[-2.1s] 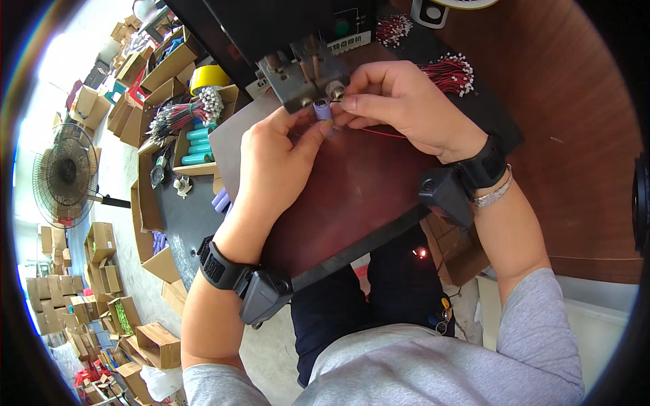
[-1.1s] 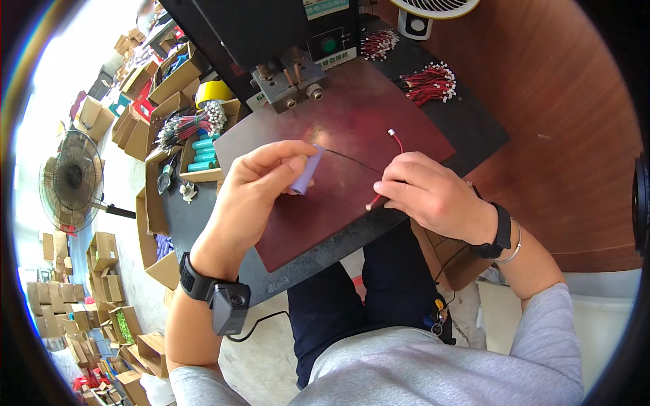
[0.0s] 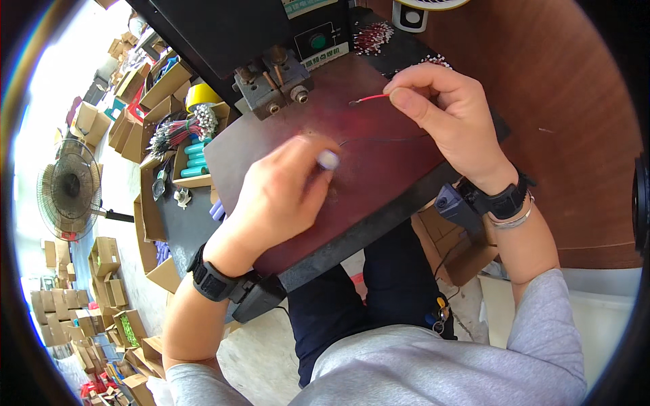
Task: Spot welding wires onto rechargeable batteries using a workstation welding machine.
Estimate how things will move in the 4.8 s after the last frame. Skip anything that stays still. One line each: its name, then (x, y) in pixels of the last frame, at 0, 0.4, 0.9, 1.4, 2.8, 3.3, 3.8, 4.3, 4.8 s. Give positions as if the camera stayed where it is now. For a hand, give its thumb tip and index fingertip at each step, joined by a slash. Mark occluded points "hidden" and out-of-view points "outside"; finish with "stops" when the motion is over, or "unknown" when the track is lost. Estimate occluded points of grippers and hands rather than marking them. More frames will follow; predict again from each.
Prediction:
purple cylindrical battery: (327, 160) (300, 129) (300, 126) (301, 120) stops
red and black wire lead with white connector: (384, 96) (364, 150) (352, 125) (353, 130) hidden (353, 128) stops
left hand: (321, 172)/(336, 152) (307, 136)/(312, 119) (312, 137)/(305, 118) (313, 131)/(304, 113) (313, 129)/(304, 118) (313, 131)/(300, 122) (313, 131)/(302, 123) (314, 131)/(298, 123) (314, 131)/(302, 119)
right hand: (397, 96)/(393, 94) (336, 99)/(334, 100) (324, 100)/(321, 101) (327, 97)/(322, 102) unknown

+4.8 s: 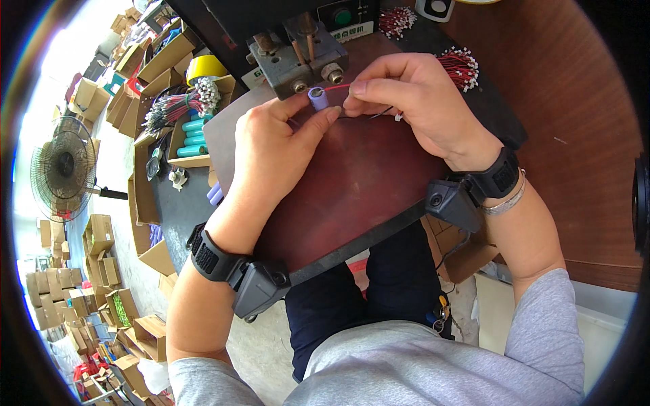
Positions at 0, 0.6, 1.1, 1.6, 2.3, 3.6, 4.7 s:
purple cylindrical battery: (319, 99) (319, 101) (323, 101) (318, 96) (320, 98) (347, 123) hidden
red and black wire lead with white connector: (382, 113) (380, 114) (387, 113) (381, 115) (379, 114) (399, 143) hidden
left hand: (333, 115)/(319, 100) (332, 114)/(319, 103) (334, 114)/(322, 100) (332, 110)/(315, 101) (332, 115)/(321, 103) (340, 133)/(329, 114) (307, 127)/(305, 118)
right hand: (359, 87)/(353, 92) (357, 86)/(352, 93) (359, 86)/(353, 94) (354, 82)/(349, 80) (355, 88)/(349, 90) (409, 111)/(402, 110) (505, 131)/(501, 122)

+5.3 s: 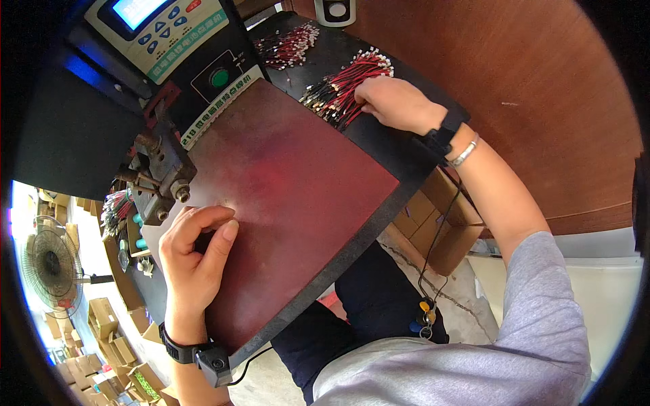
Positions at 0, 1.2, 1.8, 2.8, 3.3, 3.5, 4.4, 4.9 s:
purple cylindrical battery: hidden hidden hidden (174, 281) (221, 212) (216, 188) (211, 186) (212, 185)
red and black wire lead with white connector: hidden (527, 61) (323, 277) (279, 247) (315, 221) (298, 199) (283, 181) (286, 183)
left hand: (232, 224)/(224, 214) (246, 256)/(263, 241) (261, 302)/(267, 290) (183, 286)/(172, 282) (226, 232)/(216, 211) (224, 208)/(214, 189) (220, 202)/(207, 188) (219, 203)/(208, 188)
right hand: (371, 109)/(370, 107) (528, 60)/(511, 43) (281, 323)/(246, 317) (283, 253)/(279, 247) (229, 196)/(234, 196) (225, 175)/(227, 177) (219, 171)/(224, 175) (221, 171)/(226, 176)

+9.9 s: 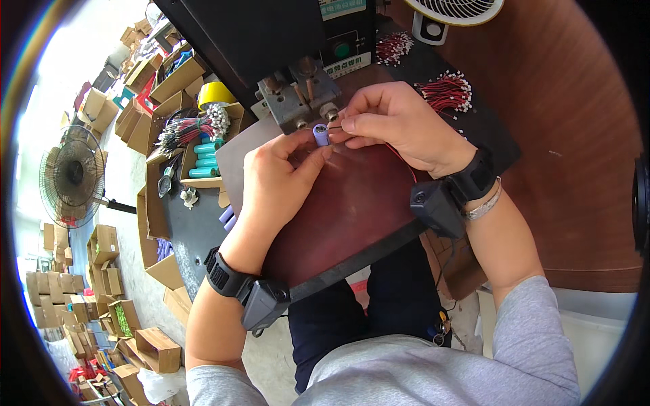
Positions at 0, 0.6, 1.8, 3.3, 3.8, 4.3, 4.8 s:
purple cylindrical battery: (321, 135) (320, 136) (318, 179) (314, 135) stops
red and black wire lead with white connector: (395, 151) (385, 133) (414, 215) (370, 166) (371, 163) stops
left hand: (320, 152)/(315, 135) (325, 153)/(315, 141) (329, 190)/(330, 162) (327, 148)/(316, 143) (329, 146)/(314, 144) (329, 147)/(318, 142) (330, 147)/(319, 141)
right hand: (345, 120)/(342, 125) (391, 112)/(391, 107) (427, 217)/(421, 211) (346, 116)/(342, 118) (345, 116)/(342, 118) (348, 117)/(344, 119) (350, 114)/(346, 118)

